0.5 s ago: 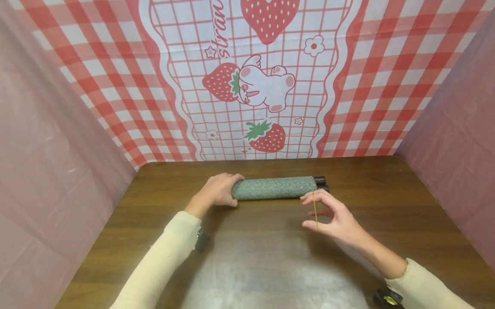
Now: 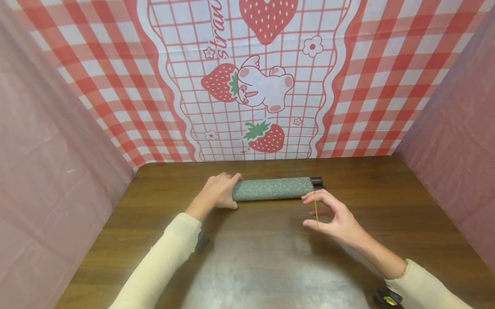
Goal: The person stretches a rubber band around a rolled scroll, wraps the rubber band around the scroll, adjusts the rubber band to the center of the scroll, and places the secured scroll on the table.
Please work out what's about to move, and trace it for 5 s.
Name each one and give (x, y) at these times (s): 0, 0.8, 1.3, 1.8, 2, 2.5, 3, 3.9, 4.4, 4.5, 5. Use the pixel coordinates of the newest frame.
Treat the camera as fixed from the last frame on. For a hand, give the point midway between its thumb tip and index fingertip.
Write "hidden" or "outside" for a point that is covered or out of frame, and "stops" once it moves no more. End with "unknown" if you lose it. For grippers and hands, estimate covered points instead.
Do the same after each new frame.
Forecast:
green rolled scroll with dark rods: (268, 189) (264, 187) (261, 188) (258, 190) (253, 190) (247, 190) (244, 192) (242, 191) (246, 194) (247, 194) (251, 196)
yellow rubber band: (316, 210) (319, 207) (322, 204) (325, 200) (329, 198) (329, 195) (331, 195) (330, 193) (327, 194) (326, 194) (322, 194)
left hand: (244, 192) (239, 188) (235, 189) (230, 190) (227, 190) (221, 191) (217, 193) (214, 193) (218, 195) (218, 195) (222, 196)
right hand: (308, 213) (310, 208) (313, 204) (317, 201) (319, 199) (320, 195) (322, 197) (321, 197) (318, 197) (317, 197) (312, 198)

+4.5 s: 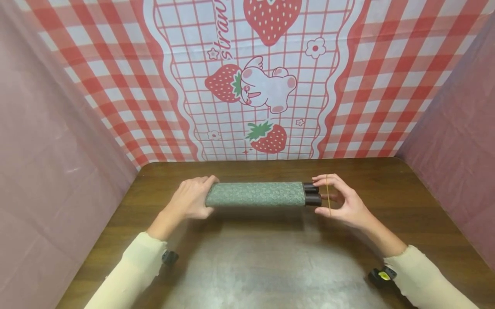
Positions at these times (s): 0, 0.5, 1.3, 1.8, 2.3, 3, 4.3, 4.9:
green rolled scroll with dark rods: (249, 194) (253, 196) (258, 199) (255, 202) (255, 206) (256, 209) (258, 214) (255, 205)
yellow rubber band: (328, 195) (323, 195) (319, 195) (318, 196) (317, 198) (319, 201) (318, 209) (316, 202)
left hand: (221, 194) (224, 196) (228, 197) (226, 199) (227, 200) (229, 201) (231, 206) (227, 202)
right hand: (319, 197) (314, 198) (310, 199) (309, 200) (308, 199) (311, 191) (311, 192) (308, 201)

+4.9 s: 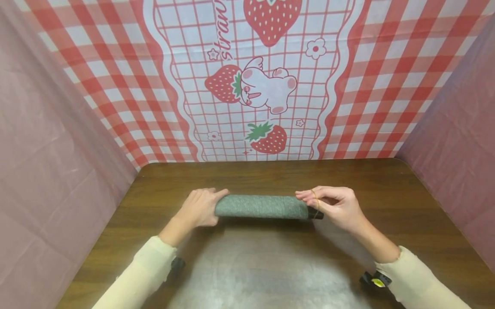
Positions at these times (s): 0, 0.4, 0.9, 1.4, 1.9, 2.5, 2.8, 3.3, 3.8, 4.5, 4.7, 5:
green rolled scroll with dark rods: (255, 206) (251, 199) (246, 189) (245, 185) (243, 180) (245, 178) (246, 178) (247, 173) (245, 171) (245, 168) stops
yellow rubber band: (316, 203) (311, 200) (305, 192) (302, 190) (299, 184) (300, 178) (301, 177) (299, 168) (301, 163) (305, 171) (306, 171) (305, 166)
left hand: (227, 203) (222, 199) (218, 193) (217, 190) (216, 190) (219, 192) stops
right hand: (309, 202) (308, 210) (306, 215) (303, 215) (303, 213) (300, 202) (298, 202) (301, 193) (307, 187) (322, 176) (323, 174) (328, 170)

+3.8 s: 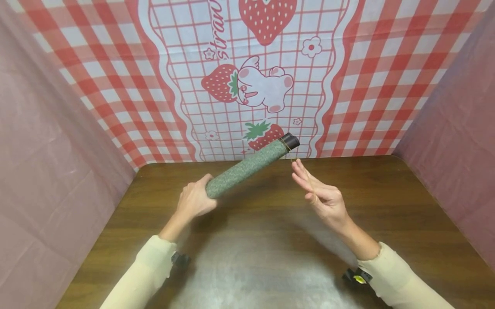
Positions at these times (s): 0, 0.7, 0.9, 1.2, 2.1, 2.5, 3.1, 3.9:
left hand: (219, 190) (221, 189) (220, 189) (220, 188) (215, 186) (213, 184) (209, 181) (206, 182)
right hand: (304, 185) (319, 174) (320, 172) (325, 168) (333, 157) (332, 159) (328, 163) (318, 173)

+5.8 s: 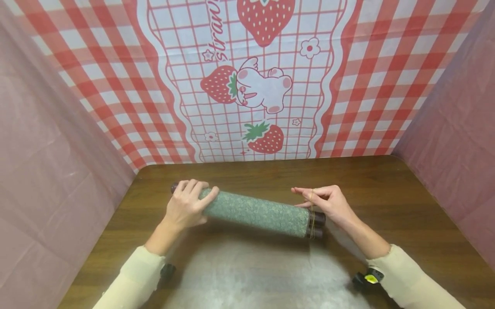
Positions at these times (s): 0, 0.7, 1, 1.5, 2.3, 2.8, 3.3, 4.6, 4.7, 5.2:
green rolled scroll with dark rods: (249, 211) (249, 216) (249, 216) (246, 214) (243, 205) (236, 200) (234, 197) (249, 202) stops
yellow rubber band: (312, 219) (312, 221) (311, 222) (308, 220) (305, 210) (297, 199) (292, 193) (308, 200) (309, 200) (313, 199)
left hand: (216, 195) (216, 198) (216, 199) (213, 199) (210, 197) (207, 197) (205, 197) (218, 202) stops

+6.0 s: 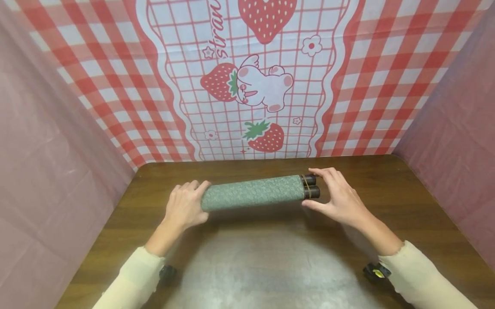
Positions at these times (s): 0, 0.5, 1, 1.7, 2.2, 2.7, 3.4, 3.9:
right hand: (310, 187) (316, 190) (316, 192) (315, 194) (314, 195) (310, 197) (304, 201) (298, 202)

